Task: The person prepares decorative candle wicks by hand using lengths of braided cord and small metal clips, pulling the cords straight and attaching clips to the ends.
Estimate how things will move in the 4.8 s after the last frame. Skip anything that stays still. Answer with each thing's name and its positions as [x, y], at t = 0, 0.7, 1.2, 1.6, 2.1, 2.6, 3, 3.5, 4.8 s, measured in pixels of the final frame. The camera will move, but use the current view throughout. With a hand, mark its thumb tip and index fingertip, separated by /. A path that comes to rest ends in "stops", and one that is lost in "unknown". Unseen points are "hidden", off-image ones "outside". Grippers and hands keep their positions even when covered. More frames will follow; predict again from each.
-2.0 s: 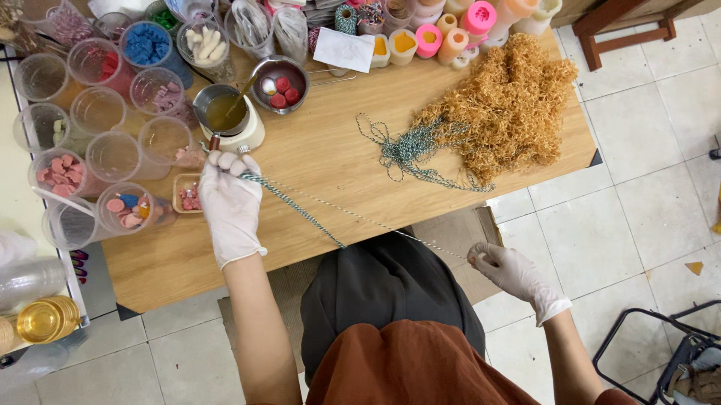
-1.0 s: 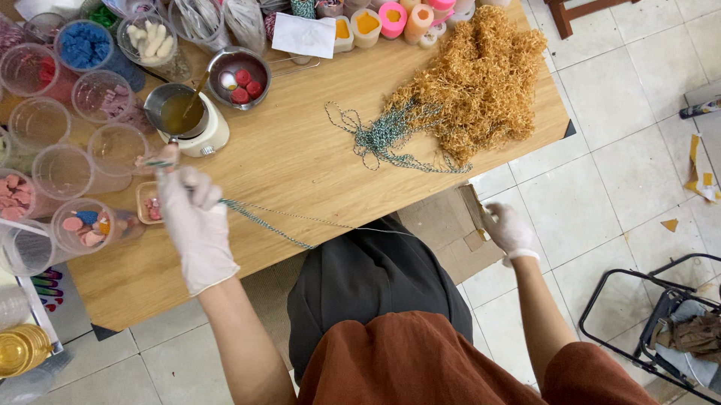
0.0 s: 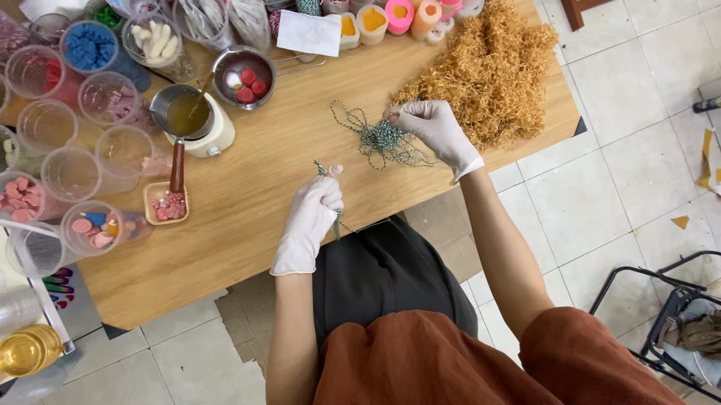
bundle of teal-and-white braided cords: [336, 208] [355, 160] [366, 159] [369, 155] [373, 156] [371, 156] [364, 155] [333, 197] [291, 219]
left hand: [332, 177]/[339, 173] [363, 161]/[371, 161] [375, 171]/[378, 166] [381, 167]/[384, 157] [383, 170]/[385, 166] [381, 169]/[385, 165] [372, 162]/[387, 171] [283, 146]/[302, 165] [146, 193]/[165, 226]
right hand: [393, 120]/[389, 118] [384, 162]/[379, 156] [380, 156]/[375, 146] [384, 162]/[384, 156] [388, 157]/[387, 157] [387, 151]/[380, 152] [397, 141]/[380, 123] [353, 216]/[348, 197] [460, 230]/[462, 231]

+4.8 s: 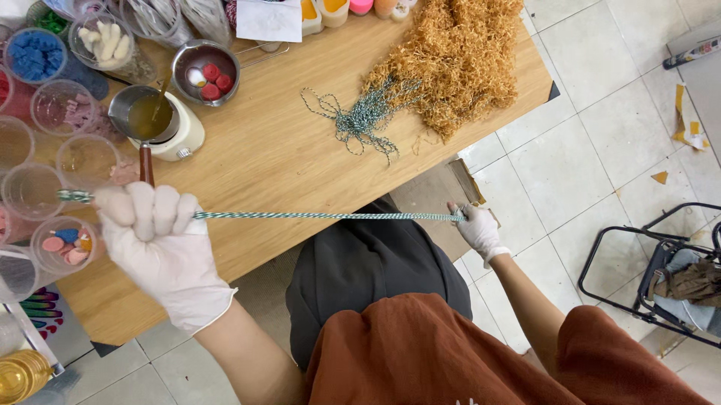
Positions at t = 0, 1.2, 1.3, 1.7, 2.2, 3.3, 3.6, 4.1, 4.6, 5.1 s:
bundle of teal-and-white braided cords: [270, 215] [312, 205] [324, 208] [324, 207] [325, 190] [254, 200] [220, 224] [192, 239] [260, 226] [302, 219]
single teal-and-white cord: hidden hidden hidden [374, 159] [361, 177] [334, 183] [333, 206] [356, 230] hidden hidden
left hand: [106, 200]/[131, 233] [262, 168]/[280, 178] [283, 171]/[299, 179] [360, 177]/[374, 171] [338, 169]/[353, 164] [177, 200]/[186, 214] [112, 223]/[138, 254] [60, 252]/[102, 278] [193, 206]/[205, 221] [289, 191]/[295, 213]
right hand: [445, 209]/[448, 211] [395, 154]/[399, 159] [405, 151]/[406, 154] [386, 160]/[381, 158] [368, 185]/[364, 175] [420, 173]/[419, 168] [452, 196]/[454, 194] [460, 218]/[465, 223] [365, 151]/[377, 147] [383, 132]/[384, 134]

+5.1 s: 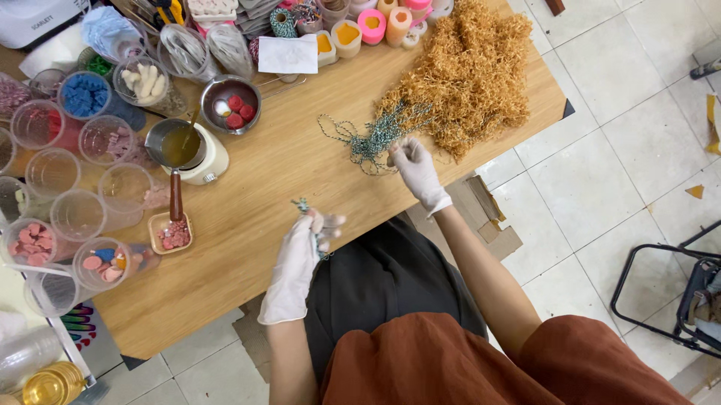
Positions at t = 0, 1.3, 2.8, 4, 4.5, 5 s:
bundle of teal-and-white braided cords: [315, 234] [351, 207] [256, 225] [189, 267] [326, 222] [348, 195]
tangled pile of teal-and-white cords: [379, 135] [379, 135] [379, 135] [376, 138] [362, 153] [387, 155]
single teal-and-white cord: [385, 165] [397, 189] [357, 225] hidden hidden hidden
left hand: [303, 208]/[309, 229] [337, 182]/[343, 190] [179, 222]/[186, 236] [80, 275]/[102, 293] [296, 182]/[313, 177] [339, 181]/[349, 167]
right hand: [393, 149]/[394, 151] [382, 220]/[376, 216] [466, 227]/[474, 229] [367, 148]/[370, 144] [373, 136]/[371, 132] [351, 184]/[351, 181]

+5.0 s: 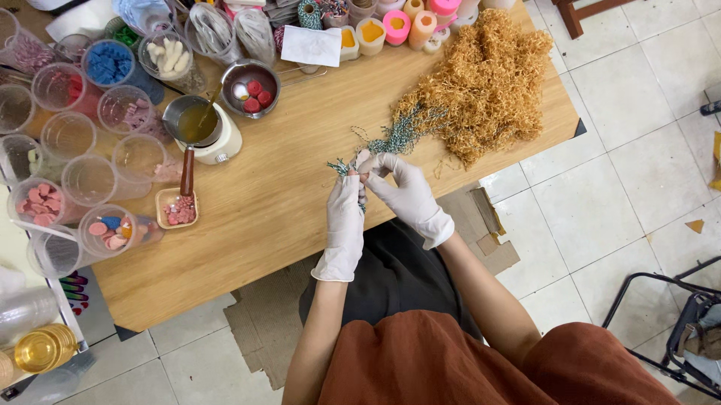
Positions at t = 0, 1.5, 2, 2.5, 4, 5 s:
bundle of teal-and-white braided cords: [358, 189] [234, 210] [173, 265] [305, 219] [313, 194] [301, 204]
single teal-and-white cord: [363, 160] [332, 204] [315, 253] hidden hidden hidden
single teal-and-white cord: hidden hidden hidden hidden [472, 57] [345, 207]
left hand: [351, 174]/[362, 162] [152, 192]/[165, 220] [24, 253]/[54, 275] [243, 184]/[259, 213] [291, 164]/[303, 179] [255, 170]/[262, 182]
right hand: [363, 177]/[363, 175] [441, 211]/[438, 204] [446, 233]/[445, 234] [476, 153]/[481, 150] [444, 12]/[438, 20] [401, 223]/[404, 224]

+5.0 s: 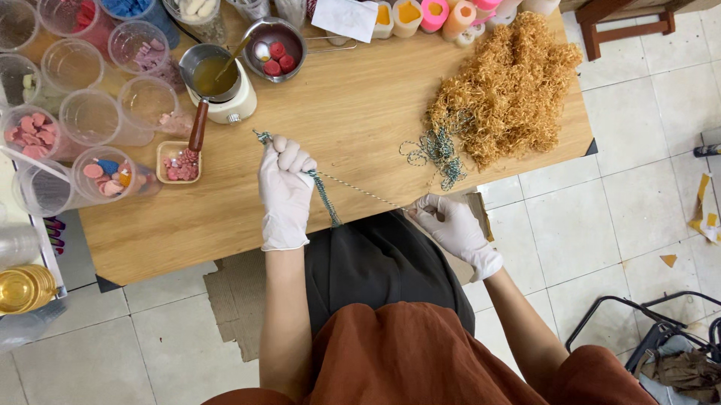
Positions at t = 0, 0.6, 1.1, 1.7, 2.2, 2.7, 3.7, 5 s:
bundle of teal-and-white braided cords: [315, 180] [210, 197] [137, 266] [338, 173] [354, 195] [342, 188] [370, 187] [348, 195]
tangled pile of teal-and-white cords: [439, 151] [439, 151] [439, 151] [439, 151] [439, 151] [439, 151] [439, 151] [429, 137]
single teal-and-white cord: [360, 190] [297, 181] [237, 214] hidden hidden hidden hidden hidden
left hand: [272, 138]/[279, 151] [74, 180]/[90, 213] [26, 231]/[52, 265] [291, 116]/[290, 145] [271, 132]/[267, 153] [301, 141]/[308, 149] [310, 121]/[310, 135] [319, 158]/[323, 166]
right hand: [413, 215]/[416, 215] [458, 177]/[457, 172] [507, 128]/[512, 102] [380, 194]/[365, 216] [462, 268]/[474, 250] [444, 221]/[440, 205] [466, 233]/[473, 239] [448, 155]/[458, 141]

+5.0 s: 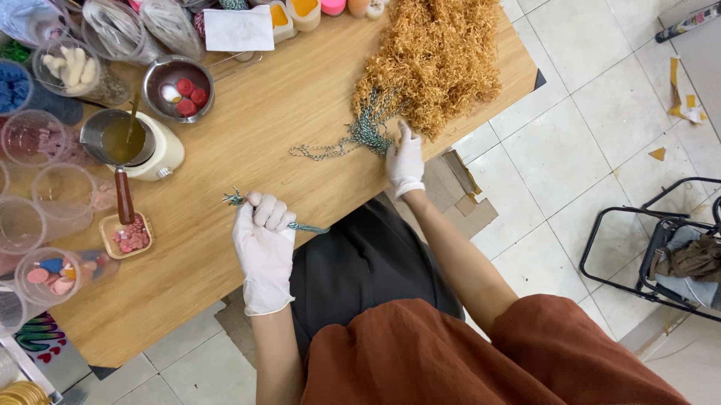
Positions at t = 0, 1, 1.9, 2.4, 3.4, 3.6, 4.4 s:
bundle of teal-and-white braided cords: [291, 225] [309, 206] [240, 211] [223, 225] [258, 204] [275, 216] [238, 220]
tangled pile of teal-and-white cords: [368, 130] [354, 136] stops
single teal-and-white cord: hidden [315, 179] [311, 185] [295, 186] [295, 215] [295, 206] [312, 232]
left hand: [248, 197]/[253, 205] [292, 180]/[298, 184] [188, 184]/[197, 191] [159, 197]/[165, 205] [244, 195]/[250, 209] [245, 192]/[252, 199] [174, 199]/[182, 215]
right hand: [395, 142]/[400, 125] [317, 192]/[308, 168] [394, 187]/[390, 183] [426, 145]/[419, 148] [291, 224]/[292, 212] [303, 217]/[300, 210] [379, 251]/[372, 251]

